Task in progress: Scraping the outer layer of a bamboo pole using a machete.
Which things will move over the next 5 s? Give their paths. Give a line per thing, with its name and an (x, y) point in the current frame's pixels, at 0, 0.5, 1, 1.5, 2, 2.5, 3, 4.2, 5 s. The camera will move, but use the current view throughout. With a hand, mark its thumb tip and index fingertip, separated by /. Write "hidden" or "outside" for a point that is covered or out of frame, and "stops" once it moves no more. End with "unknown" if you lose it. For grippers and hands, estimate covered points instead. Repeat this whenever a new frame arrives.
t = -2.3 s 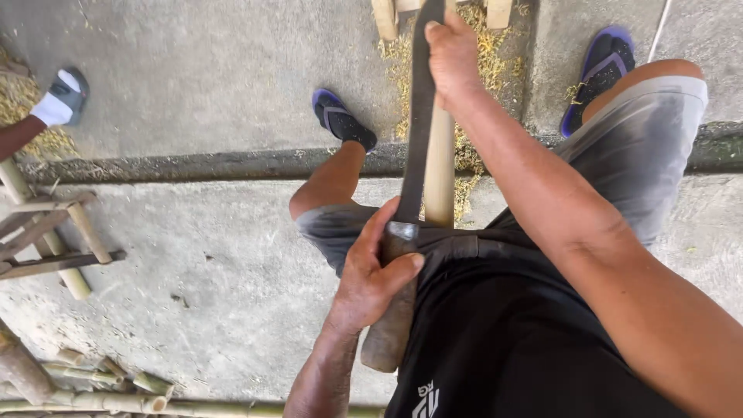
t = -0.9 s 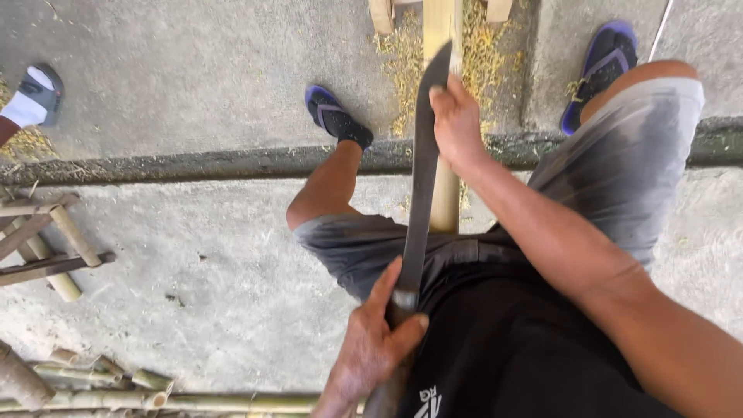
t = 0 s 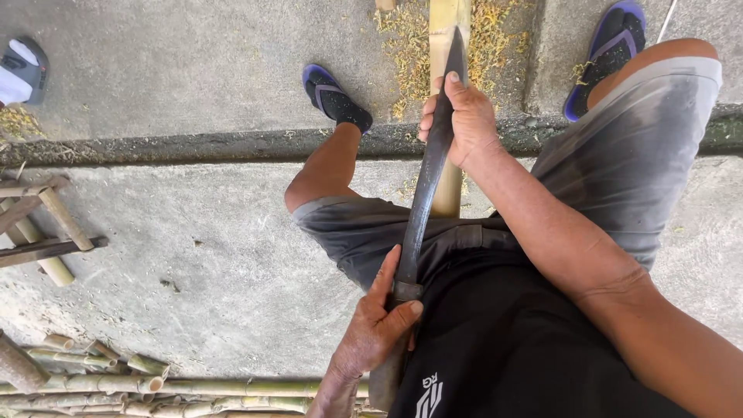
machete with wooden handle: (419, 218) (421, 217) (424, 230) (423, 230) (426, 228) (426, 218) (313, 190) (345, 164) (380, 143)
pale scraped bamboo pole: (448, 116) (448, 116) (448, 116) (448, 116) (448, 116) (448, 116) (436, 99) (444, 45) (423, 116)
left hand: (419, 302)/(396, 248) (422, 304)/(401, 246) (425, 307)/(403, 249) (427, 310)/(402, 253) (427, 313)/(404, 255) (430, 305)/(406, 248) (357, 276)/(347, 248) (355, 224)/(357, 207) (372, 243)/(363, 219)
right hand: (451, 71)/(438, 85) (448, 68)/(442, 84) (456, 72)/(448, 86) (451, 78)/(445, 92) (453, 75)/(446, 89) (452, 69)/(448, 83) (447, 45)/(466, 5) (434, 11)/outside (436, 102)/(471, 63)

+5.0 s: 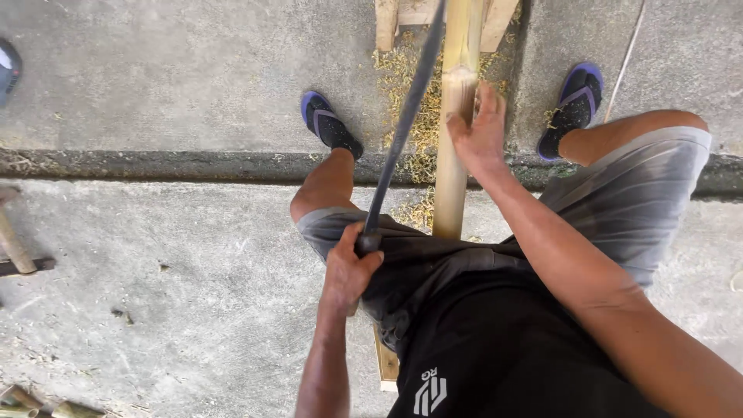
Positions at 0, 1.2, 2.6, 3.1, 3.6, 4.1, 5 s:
machete with wooden handle: (395, 151) (417, 5) (416, 23) (439, 56) (416, 26) (431, 47) (421, 15)
pale scraped bamboo pole: (455, 122) (449, 105) (448, 112) stops
left hand: (383, 249)/(372, 226) (416, 15)/(387, 33) (414, 41)/(387, 60) (420, 66)/(393, 82) (404, 43)/(385, 65) (411, 51)/(386, 73) (411, 32)/(387, 53)
right hand: (445, 117)/(478, 84) (424, 180)/(451, 162) stops

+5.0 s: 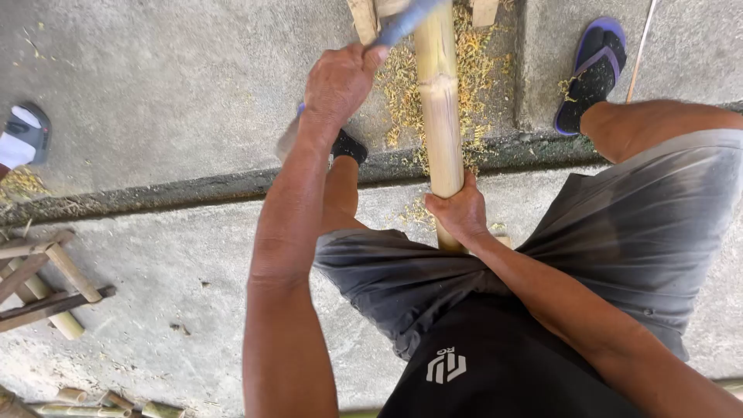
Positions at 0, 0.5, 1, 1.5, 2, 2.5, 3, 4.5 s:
machete with wooden handle: (398, 29) (418, 49) (439, 66) (401, 31) (431, 69) (414, 54) (380, 18) (427, 55)
left hand: (388, 52)/(370, 73) (393, 70)/(367, 81) (408, 79)/(376, 86) (396, 51)/(370, 73) (401, 82)/(376, 99) (391, 69)/(378, 92) (383, 59)/(370, 63) (395, 72)/(370, 81)

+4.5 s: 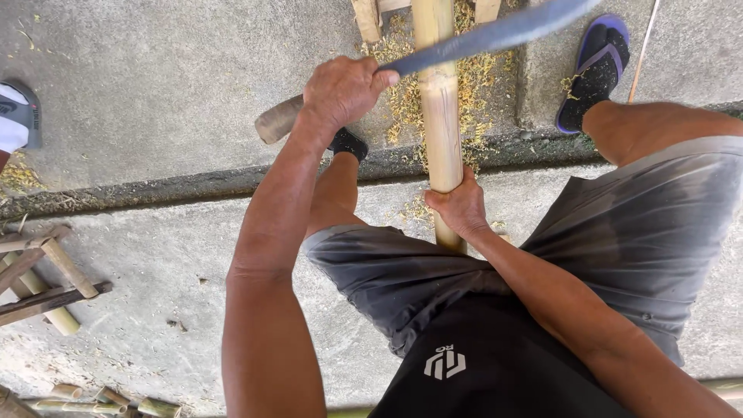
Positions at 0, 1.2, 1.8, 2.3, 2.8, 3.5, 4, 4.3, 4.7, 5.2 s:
machete with wooden handle: (427, 57) (402, 32) (407, 41) (403, 35) (436, 65) (346, 5) (415, 45) (427, 49) (444, 72) (425, 48)
left hand: (395, 75)/(370, 83) (393, 62)/(374, 74) (392, 67)/(369, 83) (398, 59)/(368, 72) (412, 76)/(380, 81) (356, 13)/(345, 7) (401, 57)/(373, 67) (409, 65)/(379, 72) (412, 72)/(382, 82) (410, 65)/(381, 74)

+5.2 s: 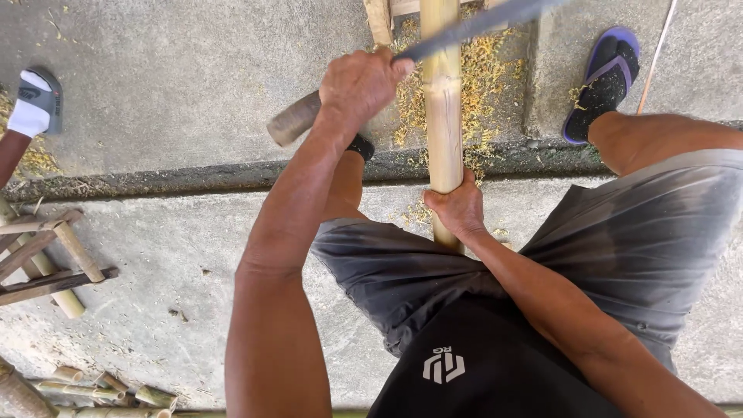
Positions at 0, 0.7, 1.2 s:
machete with wooden handle: (427, 48) (365, 95) (308, 138)
left hand: (412, 64)/(383, 72) (369, 122)/(375, 146) (323, 174)/(342, 192)
right hand: (425, 192)/(454, 168) (460, 56)/(446, 59) (444, 63)/(439, 58)

